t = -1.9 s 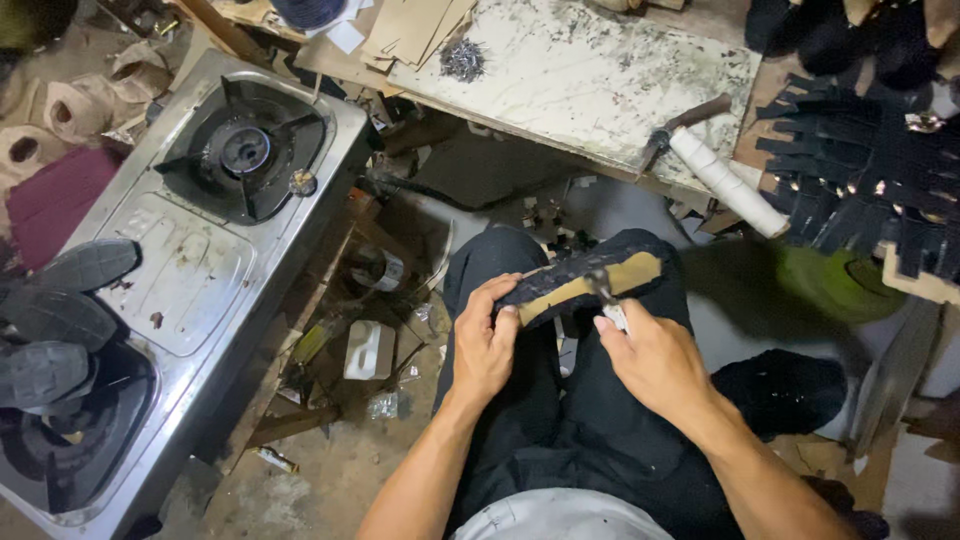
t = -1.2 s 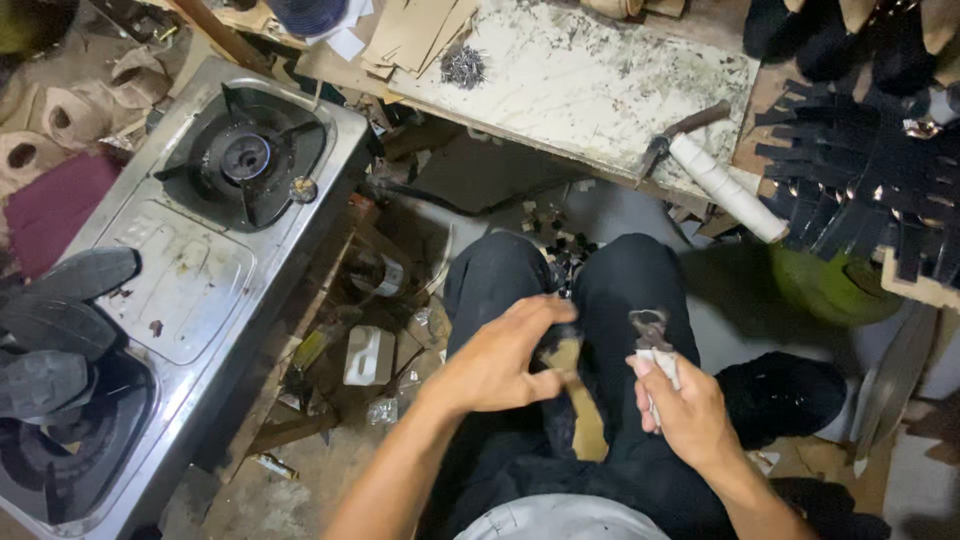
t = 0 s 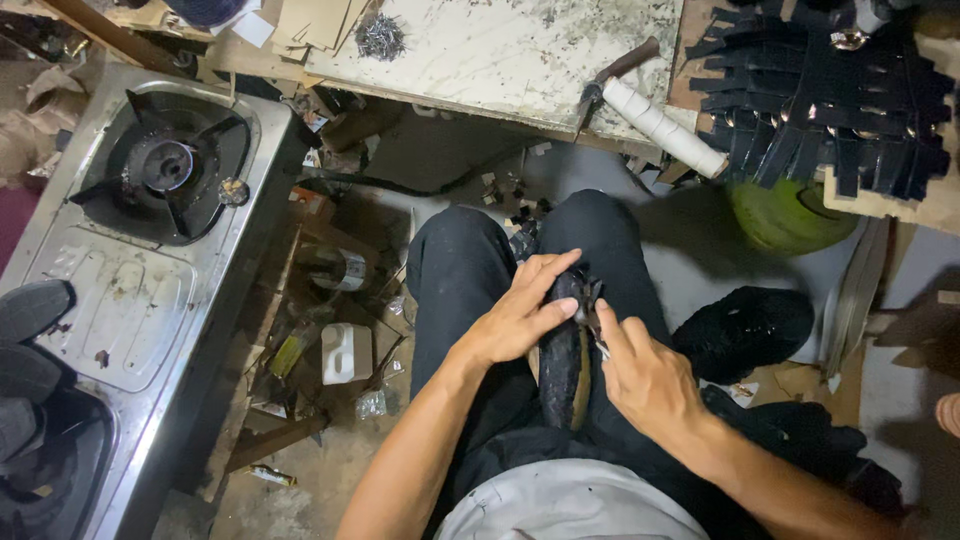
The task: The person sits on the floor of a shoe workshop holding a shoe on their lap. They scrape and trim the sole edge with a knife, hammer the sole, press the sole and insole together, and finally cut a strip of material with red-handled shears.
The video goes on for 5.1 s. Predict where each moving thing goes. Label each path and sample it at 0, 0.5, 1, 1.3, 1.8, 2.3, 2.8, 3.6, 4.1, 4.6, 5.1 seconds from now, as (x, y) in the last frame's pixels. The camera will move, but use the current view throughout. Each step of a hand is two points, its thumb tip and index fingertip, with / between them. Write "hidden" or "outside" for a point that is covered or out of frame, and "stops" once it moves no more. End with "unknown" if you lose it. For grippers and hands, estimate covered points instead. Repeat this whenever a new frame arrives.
black shoe on a wooden last: (564, 353) (569, 359) (565, 365) (569, 365) (565, 369) (566, 373) (561, 379) (555, 362) (551, 349) (533, 345) (504, 294)
metal pincers with white-wrapped handles: (597, 330) (614, 324) (605, 340) (610, 338) (601, 351) (603, 354) (581, 368) (577, 341) (613, 394) (560, 343) (544, 340)
left hand: (571, 310)/(578, 253) (583, 317)/(587, 257) (570, 312)/(577, 271) (576, 318)/(582, 269) (562, 326)/(570, 287) (559, 330)/(574, 283) (542, 341)/(557, 303) (529, 273)/(550, 283) (516, 261)/(539, 276) (485, 268)/(511, 273) (480, 319)/(477, 285)
right hand: (612, 357)/(605, 302) (632, 353)/(618, 296) (607, 362)/(606, 305) (625, 370)/(621, 306) (603, 369)/(599, 319) (606, 372)/(605, 326) (586, 398)/(585, 339) (579, 356)/(597, 353) (586, 390)/(593, 364) (551, 346)/(563, 344) (550, 349)/(533, 341)

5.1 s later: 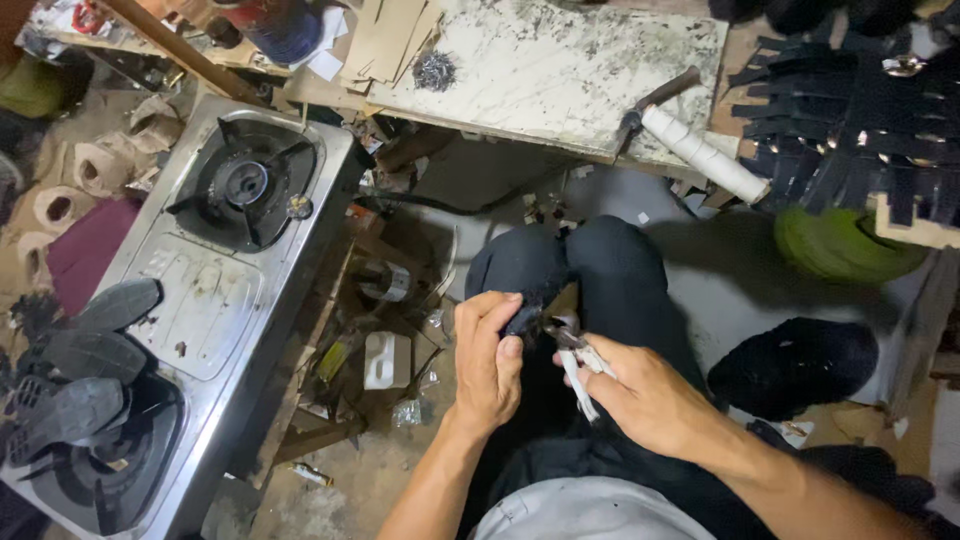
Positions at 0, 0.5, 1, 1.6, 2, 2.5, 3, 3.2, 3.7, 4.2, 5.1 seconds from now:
black shoe on a wooden last: (540, 312) (537, 307) (546, 315) (540, 314) (579, 291) (581, 284) (574, 281) stops
metal pincers with white-wrapped handles: (579, 360) (551, 349) (550, 368) (547, 395) (628, 423) (629, 413) stops
hammer with white-wrapped handle: (687, 144) (687, 144) (687, 144) (687, 144) (687, 144) (671, 132) (686, 283) (608, 330) (636, 362) (558, 350) (621, 309)
left hand: (516, 335)/(515, 303) (512, 323)/(507, 288) (519, 334)/(520, 305) (495, 349)/(506, 318) (528, 333)/(515, 275) (534, 329)/(526, 287) (534, 329)/(512, 274) (535, 328)/(513, 274) (537, 328)/(508, 271) (529, 318)/(503, 263) (523, 312)/(504, 272)
right hand: (585, 370)/(568, 361) (562, 364)/(549, 314) (560, 388)/(550, 330) (547, 413)/(540, 365) (630, 441)/(609, 395) (679, 191)/(685, 153) (659, 279)/(648, 268) (598, 354)/(597, 333) (599, 360)/(584, 322) (555, 359)/(551, 311) (628, 343)/(634, 310)

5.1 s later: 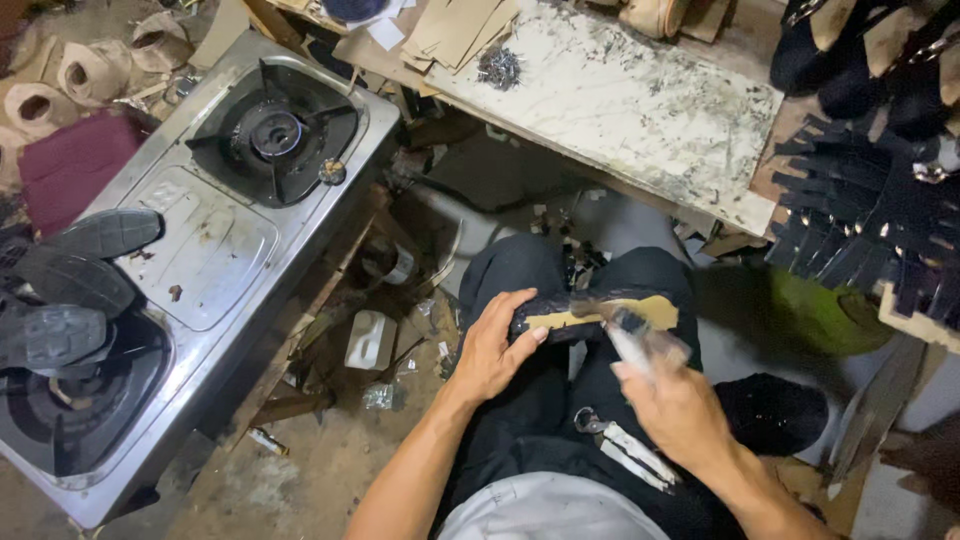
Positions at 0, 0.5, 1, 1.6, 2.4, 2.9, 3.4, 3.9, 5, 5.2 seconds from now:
black shoe on a wooden last: (594, 316) (595, 306) (594, 306) (595, 323) (606, 333) (594, 285) (540, 281) (526, 285) (582, 287) (620, 283)
hammer with white-wrapped handle: (633, 348) (695, 437) (600, 363) (647, 368) (724, 364) (633, 469) (792, 503) (690, 410) (701, 180) (699, 191)
left hand: (543, 333)/(530, 291) (552, 336)/(531, 280) (547, 335)/(530, 279) (551, 357)/(535, 294) (566, 341)/(598, 294) (581, 345)/(567, 263) (506, 265)/(575, 302) (491, 263)/(556, 280) (576, 289)/(570, 260) (575, 329)/(569, 260)
right hand: (635, 382)/(643, 351) (630, 411)/(627, 387) (584, 387)/(589, 366) (640, 383)/(647, 367) (702, 381)/(715, 362) (635, 494)/(642, 467) (732, 501)/(739, 472) (669, 419)/(682, 382) (696, 210)/(711, 173) (710, 229)/(728, 196)

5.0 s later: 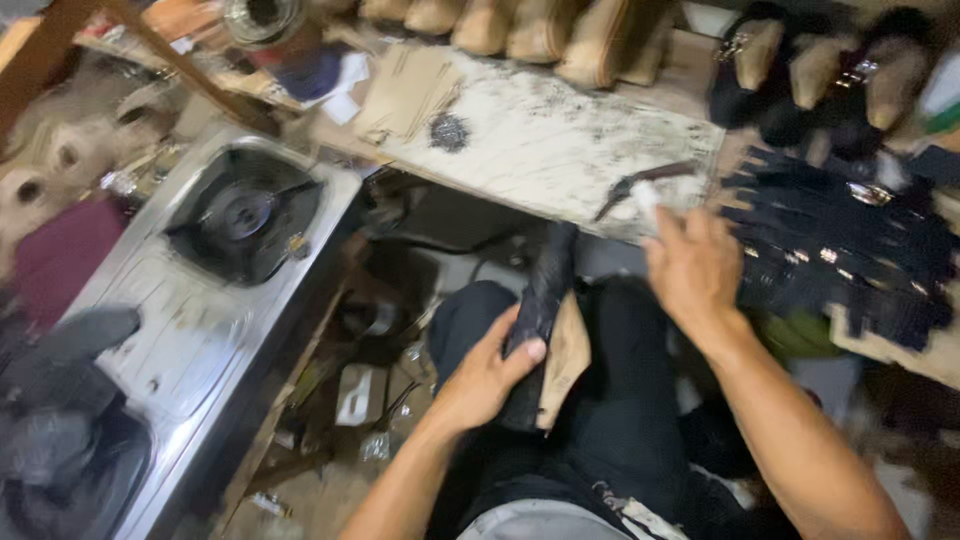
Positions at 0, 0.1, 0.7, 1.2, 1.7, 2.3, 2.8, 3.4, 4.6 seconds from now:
black shoe on a wooden last: (549, 330) (586, 321) (550, 350) (550, 350) (550, 350) (550, 350) (550, 350) (560, 333) (574, 404)
tan cardboard strip: hidden hidden hidden hidden (413, 76) (283, 139) (413, 255) (597, 349) (591, 202)
left hand: (533, 343)/(530, 309) (541, 378)/(529, 309) unknown
right hand: (647, 246)/(656, 211) (660, 265)/(672, 233) (642, 389)/(640, 370) (590, 407)/(587, 393) (581, 387)/(577, 373) (575, 382)/(570, 362) (595, 393)/(596, 366) (650, 348)/(648, 335) (623, 280)/(636, 242)

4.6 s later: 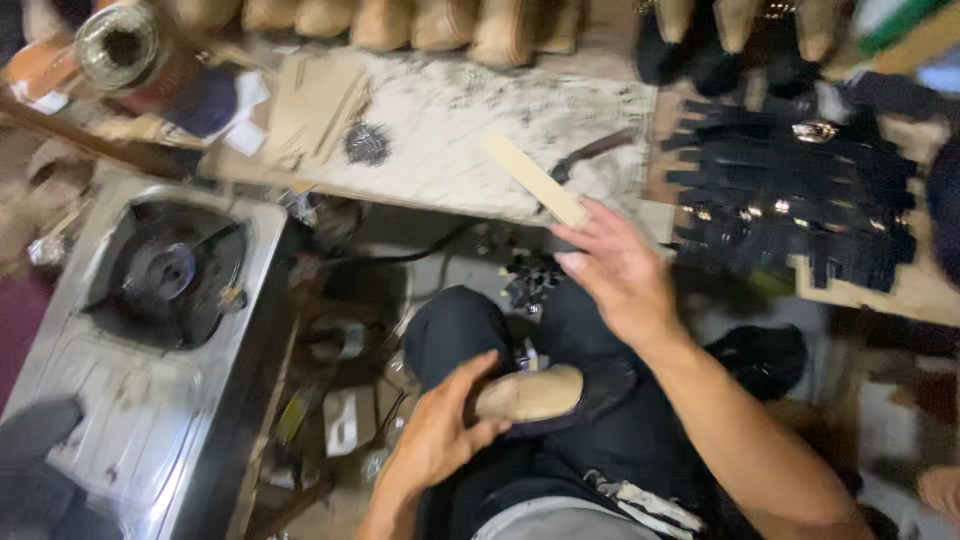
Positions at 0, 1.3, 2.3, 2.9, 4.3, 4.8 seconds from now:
black shoe on a wooden last: (549, 396) (598, 419) (598, 419) (598, 419) (556, 433) (557, 436)
black strap with gold buckle: hidden (669, 360) (597, 436) (592, 436) (542, 458) (546, 467)
left hand: (498, 428)/(499, 375) (581, 394)/(585, 360) (552, 419)/(557, 433) (555, 417)/(563, 431) (533, 446)/(551, 431) (536, 446)/(548, 429)
right hand: (575, 262)/(582, 219) (697, 352)/(675, 328) (650, 456)/(649, 460) (632, 460)/(631, 463) (603, 485)/(604, 486) (602, 489)/(606, 489)

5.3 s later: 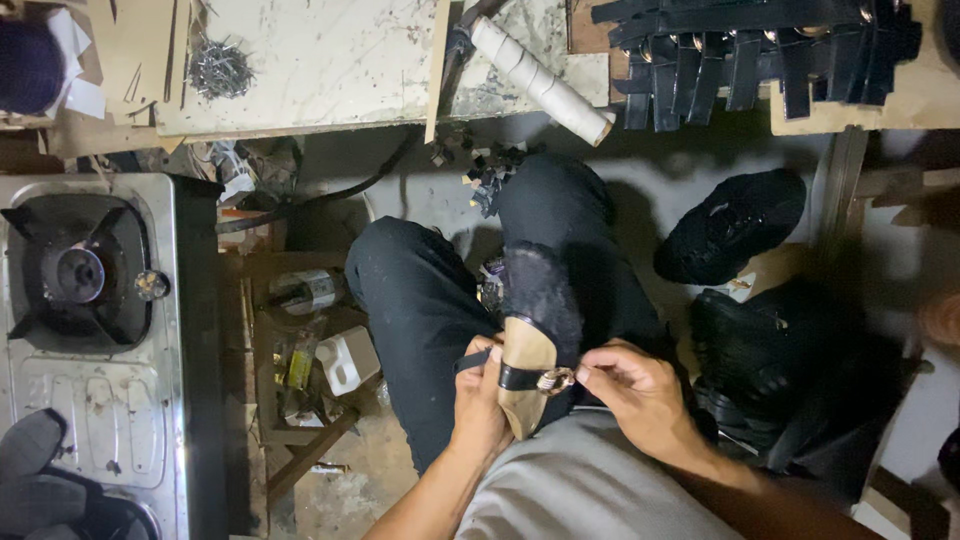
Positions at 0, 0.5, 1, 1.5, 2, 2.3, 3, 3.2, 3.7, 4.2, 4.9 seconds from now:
black shoe on a wooden last: (535, 342) (618, 414) (584, 362) (457, 248) (438, 257) (444, 250) (436, 258) (440, 263) (447, 261) (437, 268) (460, 235)
hammer with white-wrapped handle: (522, 67) (522, 67) (522, 67) (522, 67) (522, 67) (522, 67) (522, 67) (522, 67) (522, 67) (522, 67) (501, 11)
black strap with gold buckle: (535, 378) (584, 465) (519, 353) (453, 241) (441, 250) (446, 246) (437, 246) (440, 250) (450, 246) (441, 249) (433, 237)
left hand: (499, 354)/(505, 362) (557, 463)/(517, 342) (538, 417)/(508, 319) (464, 285)/(434, 212) (470, 280)/(436, 213) (474, 277)/(439, 206) (459, 267)/(435, 215) (455, 269)/(434, 218) (461, 276)/(434, 227) (454, 279)/(438, 241) (455, 266)/(423, 256)
right hand: (584, 373)/(581, 368) (603, 401)/(580, 377) (562, 331)/(545, 295) (488, 227)/(473, 206) (450, 236)/(438, 222) (467, 258)/(460, 238) (450, 246)/(444, 239) (453, 247)/(449, 240) (461, 243)/(464, 229) (453, 267)/(444, 251) (501, 41)/outside

